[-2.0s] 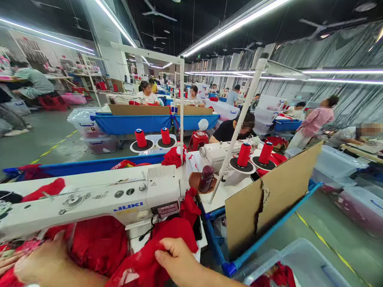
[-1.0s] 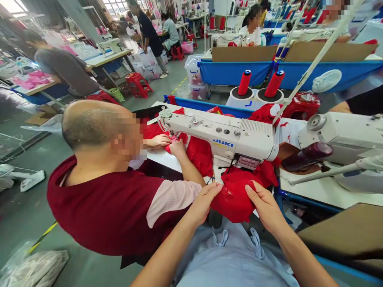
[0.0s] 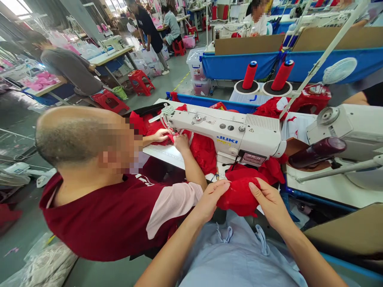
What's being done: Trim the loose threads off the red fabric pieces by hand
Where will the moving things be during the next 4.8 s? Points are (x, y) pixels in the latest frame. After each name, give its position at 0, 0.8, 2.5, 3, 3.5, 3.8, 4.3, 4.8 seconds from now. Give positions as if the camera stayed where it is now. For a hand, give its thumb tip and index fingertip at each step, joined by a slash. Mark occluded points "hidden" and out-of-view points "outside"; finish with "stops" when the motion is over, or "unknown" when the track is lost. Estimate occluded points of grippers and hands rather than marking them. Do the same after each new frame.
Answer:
red fabric piece: (239, 196) (237, 204) hidden (236, 199) (237, 197) (239, 201) (236, 194) (234, 200)
left hand: (234, 185)/(235, 191) (230, 178)/(228, 185) unknown
right hand: (248, 184)/(240, 184) (237, 200)/(230, 199) (162, 130)/(164, 130) (226, 204)/(220, 197) (243, 198)/(235, 187) (247, 193)/(240, 186) (233, 200)/(227, 187) (228, 198)/(226, 201)

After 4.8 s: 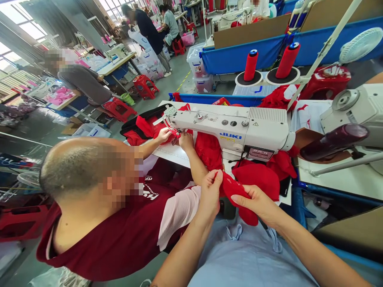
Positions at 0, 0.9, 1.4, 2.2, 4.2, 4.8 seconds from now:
red fabric piece: (238, 198) (235, 196) (233, 201) (237, 198) (221, 200) (201, 214)
left hand: (225, 170)/(226, 178) (229, 177)/(229, 178) (219, 167)/(218, 169) (232, 181)/(236, 182) unknown
right hand: (231, 196)/(230, 198) (237, 191)/(231, 196) (233, 202)/(230, 204) (239, 193)/(234, 193) (232, 220)/(242, 233) (215, 166)/(219, 162)

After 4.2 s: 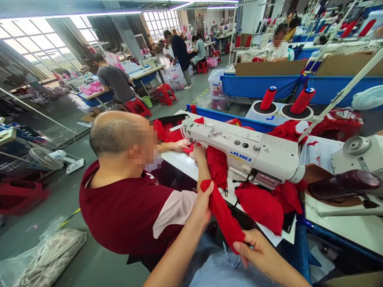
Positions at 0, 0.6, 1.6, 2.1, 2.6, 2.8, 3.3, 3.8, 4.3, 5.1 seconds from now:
red fabric piece: (224, 217) (202, 228) (280, 239) (294, 255) (265, 250) (268, 235) (259, 255) (264, 213) (235, 239) (257, 228)
small thread-trimming tool: hidden hidden (328, 238) (315, 243) (308, 260) (308, 258) (299, 233) (284, 247) (265, 229) (289, 253)
right hand: (234, 241)/(242, 259) (220, 182)/(224, 179) (306, 227)/(289, 230) (303, 246)/(282, 213) (304, 262)/(282, 253) (295, 242)/(281, 245) (280, 219)/(275, 217) (269, 227)/(265, 219) (250, 226)/(255, 216) (287, 233)/(277, 234)

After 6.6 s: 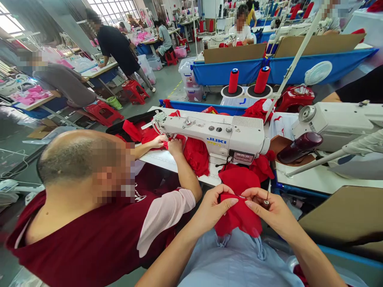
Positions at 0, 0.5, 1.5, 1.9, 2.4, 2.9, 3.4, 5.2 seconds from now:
red fabric piece: (238, 215) (239, 215) (233, 219) (231, 218) (230, 219) (230, 220) (230, 221) (202, 226)
small thread-trimming tool: (265, 202) (258, 188) (242, 204) (241, 205) (240, 206) (239, 207) (238, 205) hidden
left hand: (240, 198)/(235, 199) (236, 193)/(234, 195) (234, 195)/(233, 197) (235, 197)/(233, 200) (234, 198)/(233, 201) (233, 198)/(232, 201) (234, 200)/(233, 202) (204, 214)/(209, 223)
right hand: (244, 200)/(240, 198) (259, 195)/(252, 185) (244, 207)/(231, 194) (248, 212)/(232, 195) (248, 214)/(231, 197) (246, 214)/(231, 198) (240, 211)/(232, 198) unknown

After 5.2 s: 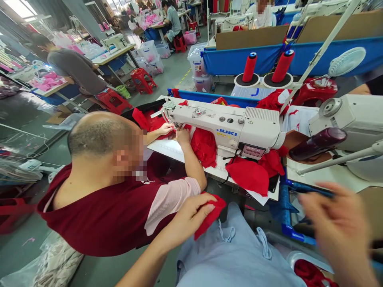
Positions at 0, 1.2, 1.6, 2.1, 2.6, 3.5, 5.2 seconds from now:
red fabric piece: (210, 214) (246, 208) (234, 204) (266, 212) (257, 207) (230, 199) (193, 167)
small thread-trimming tool: hidden hidden (243, 203) (260, 200) (277, 196) (271, 192) hidden
left hand: (212, 203)/(216, 212) (245, 213)/(237, 179) (237, 187)/(230, 199) (242, 189)/(238, 188) (248, 195)/(244, 200) (236, 191)/(237, 195) (181, 160)/(186, 153)

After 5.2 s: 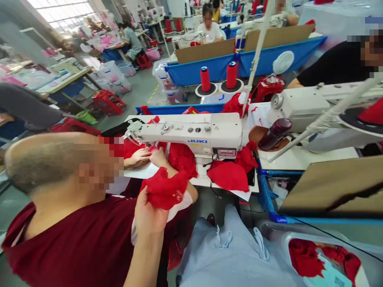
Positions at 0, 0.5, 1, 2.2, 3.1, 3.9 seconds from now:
red fabric piece: (165, 189) (352, 264) outside hidden hidden hidden
red fabric piece: (229, 175) (229, 175) (226, 171) (227, 198) (227, 207) (225, 211)
small thread-trimming tool: hidden hidden hidden (246, 188) (237, 195) (232, 196)
left hand: (154, 184)/(157, 176) outside (250, 183)/(253, 185) (221, 182)/(225, 186) (229, 189)/(227, 187) (225, 191)/(224, 191)

